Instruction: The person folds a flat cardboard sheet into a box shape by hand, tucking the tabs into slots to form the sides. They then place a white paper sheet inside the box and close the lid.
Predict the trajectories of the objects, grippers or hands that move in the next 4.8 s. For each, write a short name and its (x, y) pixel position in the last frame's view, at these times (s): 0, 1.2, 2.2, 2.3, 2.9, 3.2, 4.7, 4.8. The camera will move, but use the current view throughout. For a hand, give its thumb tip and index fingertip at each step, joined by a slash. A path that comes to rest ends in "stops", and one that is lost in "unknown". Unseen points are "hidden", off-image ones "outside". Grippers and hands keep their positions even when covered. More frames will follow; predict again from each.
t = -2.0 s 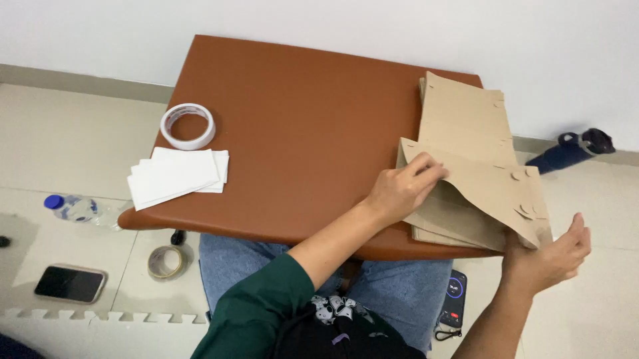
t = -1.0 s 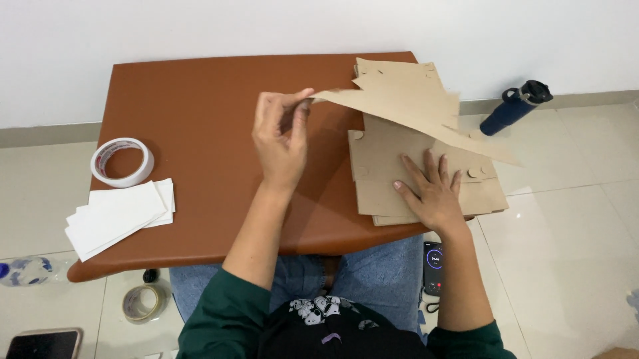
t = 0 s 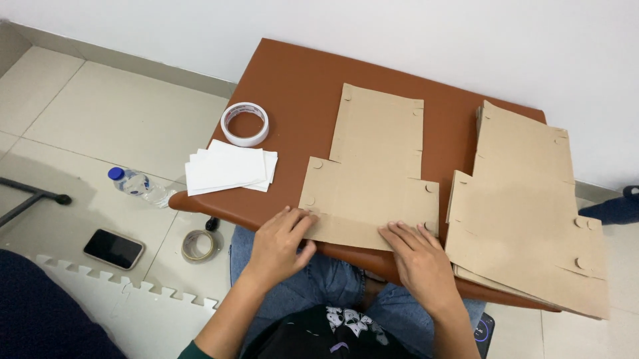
brown die-cut cardboard sheet: (375, 175) (360, 168) (361, 182) (360, 191) (362, 174) (358, 174) (365, 167) (365, 167)
left hand: (311, 238)/(314, 218) (347, 223)/(352, 195) (304, 249)/(317, 210) (302, 245)/(313, 218) (308, 175)/(297, 147) (307, 179)/(307, 143) (355, 233)/(356, 215) (368, 246)/(367, 224)
right hand: (394, 248)/(381, 229) (367, 231)/(375, 199) (377, 273)/(381, 239) (384, 274)/(378, 253) (400, 202)/(422, 173) (395, 204)/(399, 182) (374, 196)/(381, 186) (365, 203)/(385, 185)

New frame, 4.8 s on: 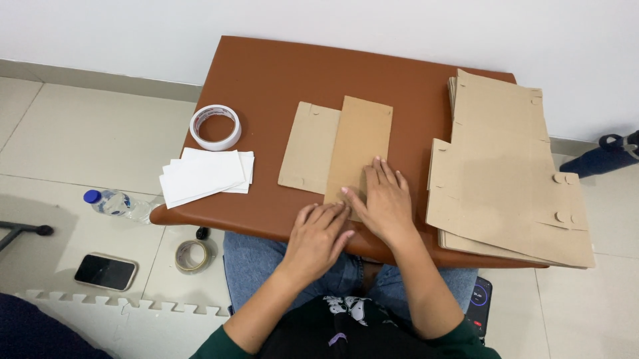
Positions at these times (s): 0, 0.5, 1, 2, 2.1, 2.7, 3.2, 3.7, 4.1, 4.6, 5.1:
brown die-cut cardboard sheet: (339, 155) (341, 157) (348, 157) (347, 157) (348, 157) (347, 158) (346, 157) (368, 153) (359, 149) (335, 151) (354, 146)
left hand: (353, 233)/(349, 211) (304, 194)/(273, 169) (313, 195)/(313, 160) (322, 141)/(312, 118) (321, 143)/(310, 119) (327, 189)/(309, 170) (316, 179)/(308, 176) (317, 179)/(297, 152) (289, 173)/(277, 157) (268, 169)/(249, 146) (316, 167)/(311, 113)
right hand: (345, 191)/(363, 170) (335, 215)/(339, 182) (337, 215)/(333, 182) (333, 212)/(330, 181) (331, 213)/(331, 181) (334, 215)/(326, 188) (347, 201)/(362, 170) (435, 185)/(447, 139) (412, 199)/(412, 166) (369, 201)/(365, 180) (341, 193)/(335, 181)

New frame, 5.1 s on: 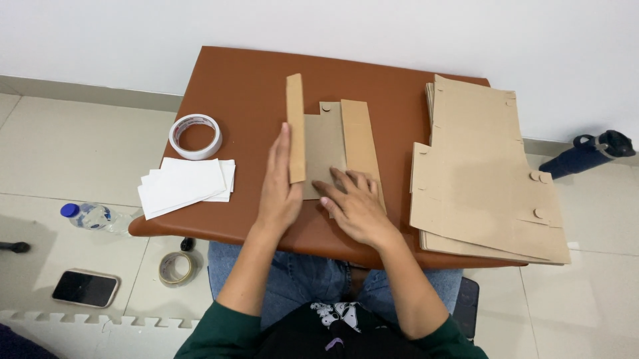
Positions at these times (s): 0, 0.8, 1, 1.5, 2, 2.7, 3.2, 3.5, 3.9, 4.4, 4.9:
brown die-cut cardboard sheet: (332, 152) (334, 150) (334, 153) (336, 156) (332, 156) (341, 150) (319, 143) (309, 149) (307, 154) (312, 155) (322, 155)
left hand: (295, 173)/(288, 120) (348, 211)/(340, 164) (332, 179)/(324, 145) (328, 133)/(317, 105) (342, 202)/(328, 161) (286, 164)/(284, 152) (270, 153)/(233, 127) (315, 267)/(312, 205) (295, 240)/(302, 222) (282, 241)/(285, 212) (301, 234)/(317, 220)
right hand: (322, 199)/(316, 187) (348, 198)/(347, 176) (349, 198)/(347, 176) (350, 200)/(348, 176) (343, 207)/(357, 174) (400, 206)/(394, 181) (348, 238)/(362, 198) (304, 276)/(311, 221) (374, 200)/(358, 186) (354, 232)/(338, 220) (381, 222)/(367, 216)

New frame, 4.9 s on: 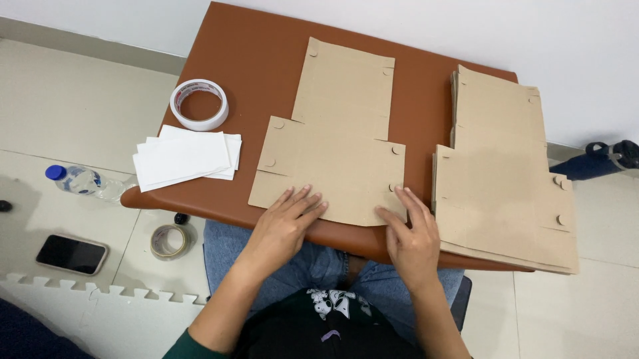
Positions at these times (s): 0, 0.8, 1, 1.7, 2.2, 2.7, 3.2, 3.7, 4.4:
left hand: (308, 222)/(326, 209) (329, 220)/(330, 207) (327, 222)/(329, 205) (332, 226)/(350, 202) (335, 228)/(354, 205) (348, 229)/(360, 199) (347, 229)/(358, 202) (345, 229)/(352, 208) (347, 223)/(346, 188)
right hand: (393, 216)/(380, 209) (368, 227)/(366, 196) (357, 226)/(344, 206) (349, 238)/(354, 209) (360, 238)/(359, 222) (359, 229)/(364, 208) (359, 229)/(377, 195) (355, 219)/(371, 182) (351, 177)/(357, 155)

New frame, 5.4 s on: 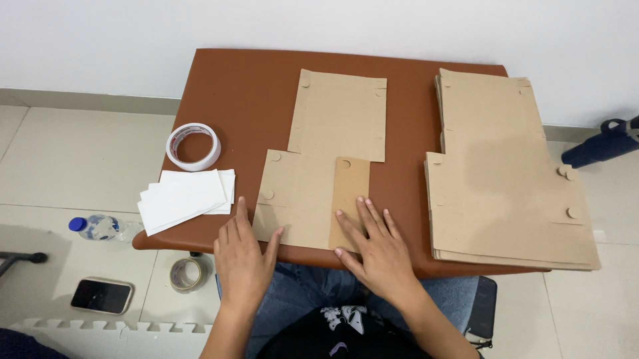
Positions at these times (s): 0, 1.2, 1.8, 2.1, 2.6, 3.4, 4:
left hand: (280, 230)/(239, 199) (341, 192)/(327, 158) (322, 222)/(267, 184) (320, 220)/(300, 177) (339, 214)/(321, 175) (330, 209)/(310, 181) (315, 173)/(305, 146)

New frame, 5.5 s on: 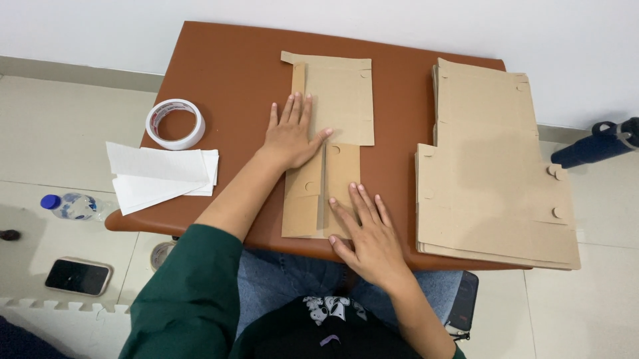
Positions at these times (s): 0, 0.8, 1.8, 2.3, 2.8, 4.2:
brown die-cut cardboard sheet: (327, 147) (326, 145) (328, 144) (320, 159) (324, 156) (325, 152)
left hand: (331, 128)/(309, 101) (311, 82)/(304, 66) (302, 72)/(294, 50) (334, 211)/(331, 174) (334, 210)/(336, 177) (335, 209)/(336, 175)
right hand: (329, 239)/(329, 203) (329, 237)/(329, 199) (329, 236)/(328, 199) (340, 224)/(336, 202) (342, 176)/(352, 145) (341, 120)/(346, 102)

